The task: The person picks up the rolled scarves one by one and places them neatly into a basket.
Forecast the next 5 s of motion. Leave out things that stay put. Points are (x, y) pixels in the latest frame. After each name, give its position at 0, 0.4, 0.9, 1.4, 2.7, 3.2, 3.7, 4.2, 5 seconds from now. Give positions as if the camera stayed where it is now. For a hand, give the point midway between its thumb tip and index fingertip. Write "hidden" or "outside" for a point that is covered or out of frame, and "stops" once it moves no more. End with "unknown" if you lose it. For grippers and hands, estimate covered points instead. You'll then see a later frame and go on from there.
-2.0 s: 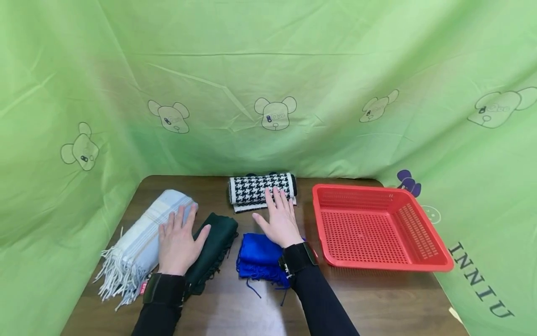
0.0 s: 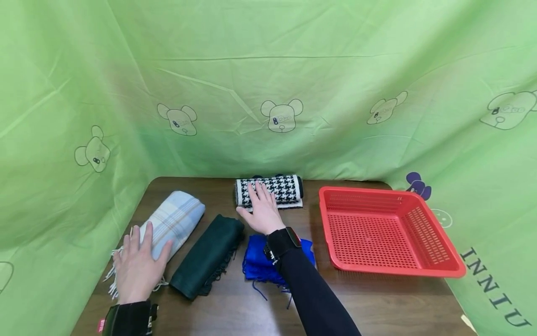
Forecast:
left hand: (161, 234) (152, 239) (141, 247) (139, 253) (130, 259) (129, 261) (125, 264) stops
right hand: (248, 196) (246, 194) (241, 191) (238, 190) (224, 192) (217, 189) (211, 188) (210, 186) (204, 187)

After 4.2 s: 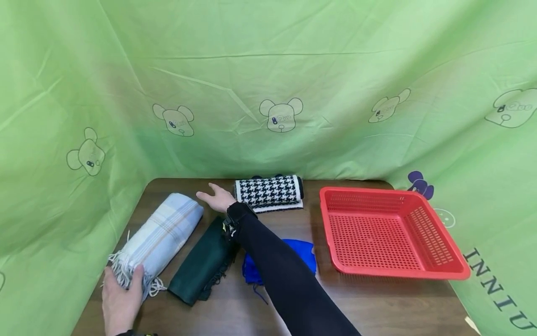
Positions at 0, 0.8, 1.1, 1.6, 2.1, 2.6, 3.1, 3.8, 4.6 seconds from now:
left hand: (121, 270) (119, 271) (119, 269) (117, 268) (119, 267) (118, 267) (118, 266) (126, 264) (135, 257)
right hand: (208, 188) (202, 188) (202, 189) (200, 189) (197, 190) (194, 192) (191, 197) (188, 203) (190, 205)

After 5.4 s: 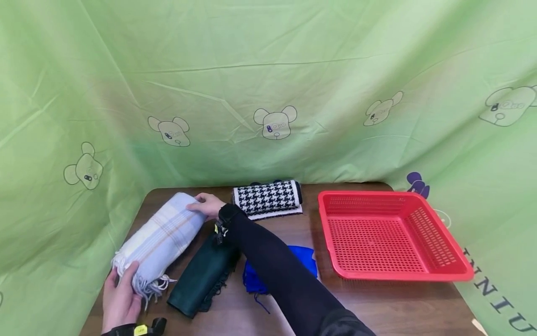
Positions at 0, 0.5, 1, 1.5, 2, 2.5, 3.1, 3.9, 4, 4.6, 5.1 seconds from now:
light blue plaid rolled scarf: (160, 239) (163, 233) (174, 225) (184, 220) (194, 214) (202, 210) (214, 206) (232, 201) (234, 200) (249, 196) (262, 193)
left hand: (132, 262) (131, 255) (140, 245) (148, 238) (160, 230) (169, 225) (180, 218) (197, 210) (199, 209) (214, 203) (227, 198)
right hand: (193, 206) (199, 200) (211, 193) (221, 191) (232, 187) (242, 185) (253, 184) (270, 183) (273, 182) (289, 180) (304, 179)

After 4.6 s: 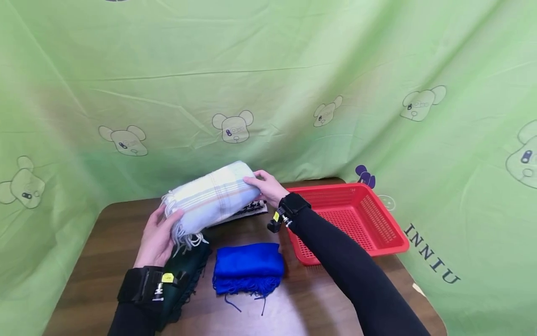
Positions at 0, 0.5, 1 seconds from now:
light blue plaid rolled scarf: (212, 198) (226, 194) hidden
left hand: (177, 208) (190, 203) unknown
right hand: (251, 179) (264, 177) unknown

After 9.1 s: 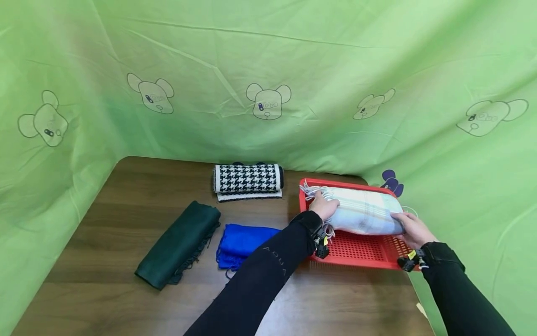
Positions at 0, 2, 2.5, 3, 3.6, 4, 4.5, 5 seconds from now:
light blue plaid rolled scarf: (359, 211) (350, 216) stops
left hand: (335, 198) (328, 202) (334, 198) (337, 193) (334, 182) (326, 174) (302, 164) (278, 157)

